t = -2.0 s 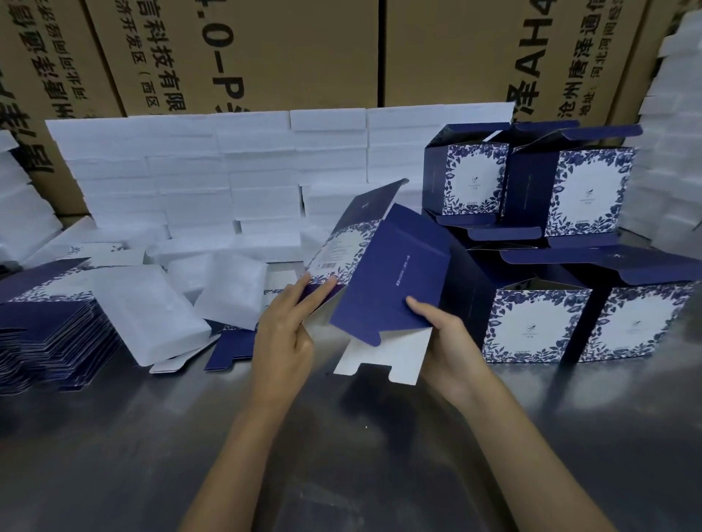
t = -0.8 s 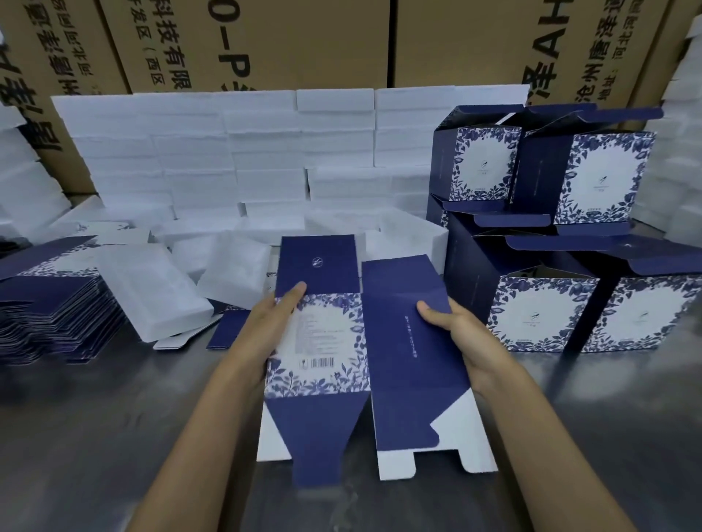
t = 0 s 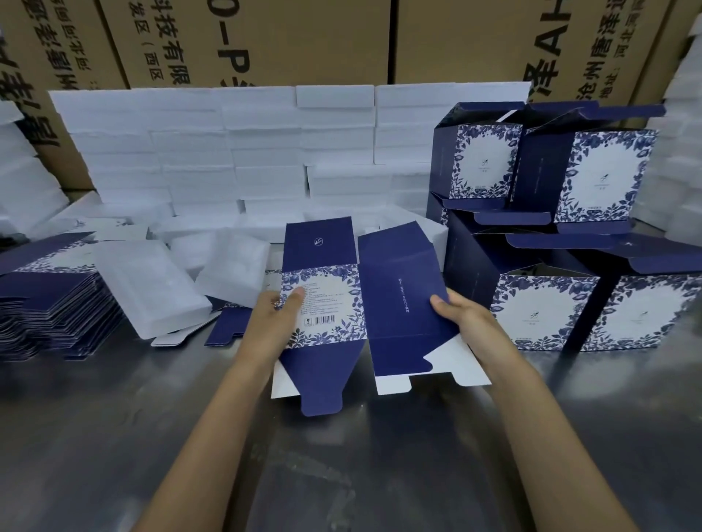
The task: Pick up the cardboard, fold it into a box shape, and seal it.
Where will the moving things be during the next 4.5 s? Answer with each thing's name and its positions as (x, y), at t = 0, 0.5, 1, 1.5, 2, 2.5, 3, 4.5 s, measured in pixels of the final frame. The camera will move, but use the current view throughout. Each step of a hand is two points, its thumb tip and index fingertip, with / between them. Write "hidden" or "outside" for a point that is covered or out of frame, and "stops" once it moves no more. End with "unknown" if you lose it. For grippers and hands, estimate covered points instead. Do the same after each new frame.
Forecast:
navy floral cardboard box: (364, 313) (380, 301) (354, 307) (353, 307) (359, 305) stops
left hand: (300, 283)/(293, 293) (377, 365)/(372, 268) (370, 313)/(355, 272) (337, 316)/(348, 275) (341, 319)/(355, 279) (350, 317)/(355, 279) (365, 345)/(364, 276) (349, 302)/(358, 281)
right hand: (429, 295)/(418, 285) (435, 299)/(427, 298) (367, 324)/(384, 287) (377, 347)/(408, 351) (383, 334)/(418, 347) (384, 310)/(421, 329) (372, 307)/(372, 282) (372, 298)/(372, 279)

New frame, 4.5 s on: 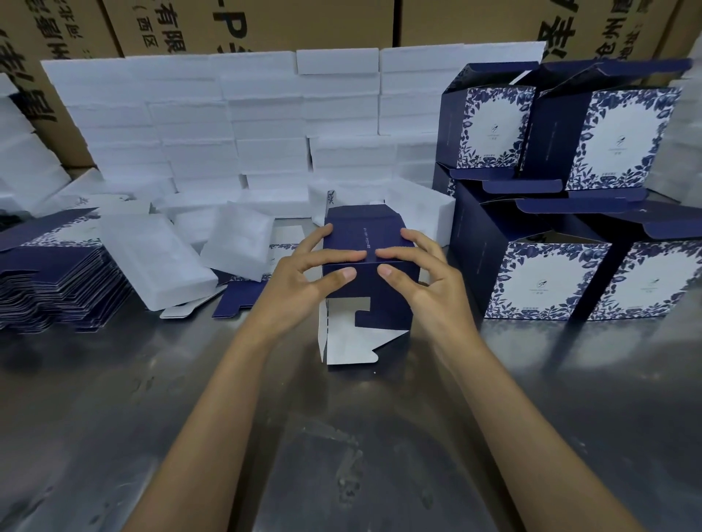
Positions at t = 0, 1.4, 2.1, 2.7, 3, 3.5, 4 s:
navy floral cardboard box: (367, 274) (350, 273) (354, 276) (357, 277) (357, 275) (358, 270) (362, 266)
left hand: (355, 271)/(363, 249) (350, 249)/(322, 223) (353, 282)/(359, 258) (340, 281)/(352, 262) (348, 284)/(363, 285) (361, 307)/(362, 287) (354, 309)/(354, 236)
right hand: (378, 268)/(378, 248) (385, 278)/(375, 249) (371, 280)/(372, 260) (379, 278)/(374, 261) (384, 276)/(378, 249) (422, 289)/(401, 246) (374, 290)/(391, 265)

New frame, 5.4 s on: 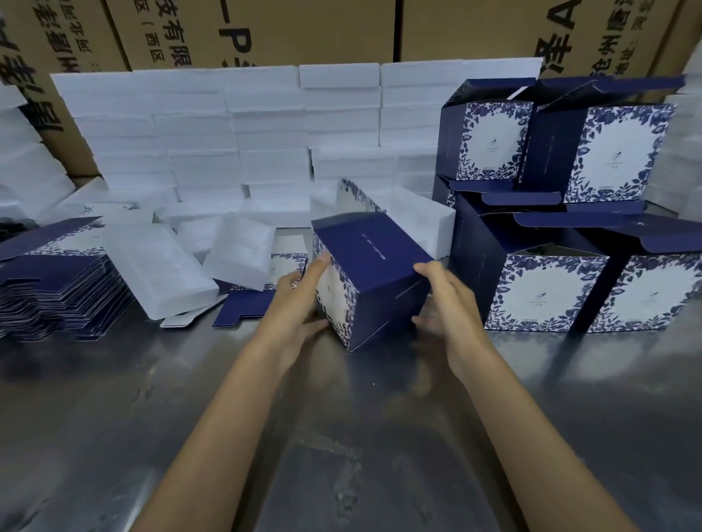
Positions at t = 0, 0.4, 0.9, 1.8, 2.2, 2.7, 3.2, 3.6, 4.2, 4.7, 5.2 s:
navy floral cardboard box: (370, 276) (375, 306) (376, 309) (387, 311) (388, 315) (390, 320) (391, 323) (390, 326) (395, 329) (403, 327) (407, 326)
left hand: (329, 250)/(319, 267) (308, 234)/(322, 239) (340, 271)/(317, 288) (344, 250)/(342, 247) (342, 254)/(344, 252) (346, 253)/(340, 225) (342, 255)/(355, 247) (360, 241)/(368, 247) (367, 241)/(369, 243) (397, 322)/(396, 298) (388, 317)/(393, 294)
right hand: (416, 266)/(406, 274) (429, 252)/(424, 254) (385, 291)/(406, 237) (431, 240)/(422, 262) (419, 266)/(455, 284) (416, 249)/(417, 234) (419, 249)/(407, 246) (387, 244)/(389, 258) (388, 249)/(404, 254) (408, 319)/(406, 297) (424, 317)/(415, 290)

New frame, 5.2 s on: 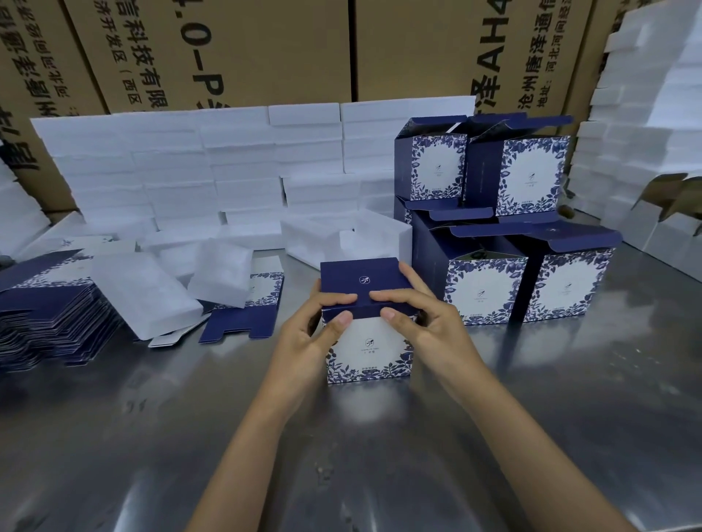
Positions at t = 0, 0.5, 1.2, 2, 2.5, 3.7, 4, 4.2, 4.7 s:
navy floral cardboard box: (367, 322) (405, 174) (464, 174) stops
navy floral cardboard box: (248, 306) (248, 306) (248, 306) (251, 304) (245, 295) (337, 224) (333, 234) (329, 228) (347, 270)
left hand: (351, 316)/(355, 297) (383, 169)/(373, 132) (445, 187)/(427, 171) (283, 316)/(254, 310) (258, 304)/(250, 311) (307, 276)/(261, 258) (296, 290)/(273, 244) (292, 293)/(285, 231) (315, 296)/(302, 266)
right hand: (381, 315)/(372, 293) (431, 136)/(433, 121) (474, 186)/(475, 173) (315, 317)/(319, 301) (261, 290)/(261, 302) (401, 253)/(397, 233) (388, 270)/(391, 242) (392, 252)/(365, 260) (382, 282)/(374, 277)

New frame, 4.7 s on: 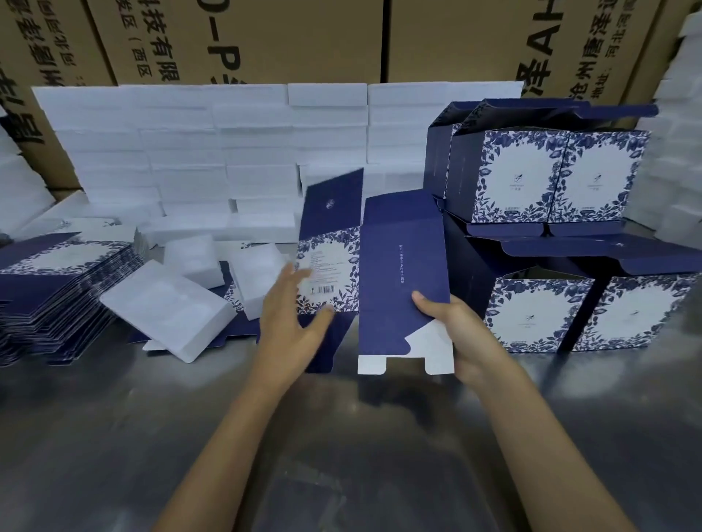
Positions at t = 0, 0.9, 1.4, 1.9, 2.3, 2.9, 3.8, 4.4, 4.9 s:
navy floral cardboard box: (367, 276) (369, 316) (362, 324) (376, 298) (390, 287) (353, 306) (347, 306) (349, 307) (353, 309)
left hand: (329, 306)/(316, 270) (310, 291)/(313, 283) (287, 271)/(283, 276) (306, 284)/(313, 291) (387, 359)/(357, 269) (348, 310)/(339, 269) (335, 318)/(341, 279) (339, 318)/(345, 278) (356, 361)/(352, 275)
right hand: (409, 295)/(400, 288) (421, 289)/(409, 286) (421, 298)/(405, 291) (431, 286)/(424, 269) (456, 253)/(416, 259) (365, 331)/(378, 283) (376, 342)/(407, 353) (381, 310)/(411, 330) (369, 305)/(371, 275)

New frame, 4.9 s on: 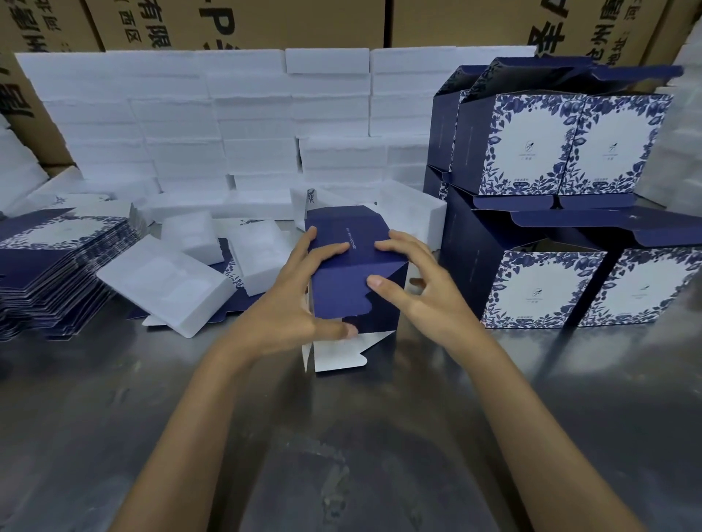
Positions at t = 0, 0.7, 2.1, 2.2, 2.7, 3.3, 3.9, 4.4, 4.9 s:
left hand: (358, 335)/(354, 248) (355, 271)/(357, 255) (309, 261)/(328, 290) (303, 269)/(298, 280) (353, 264)/(351, 245) (363, 276)/(360, 262) (349, 278)/(350, 260) (378, 329)/(365, 291) (348, 309)/(341, 233)
right hand: (371, 278)/(374, 247) (363, 271)/(363, 258) (403, 264)/(389, 240) (393, 275)/(385, 248) (365, 280)/(370, 255) (371, 277)/(375, 260) (414, 273)/(403, 240) (405, 310)/(385, 275) (369, 293)/(379, 264)

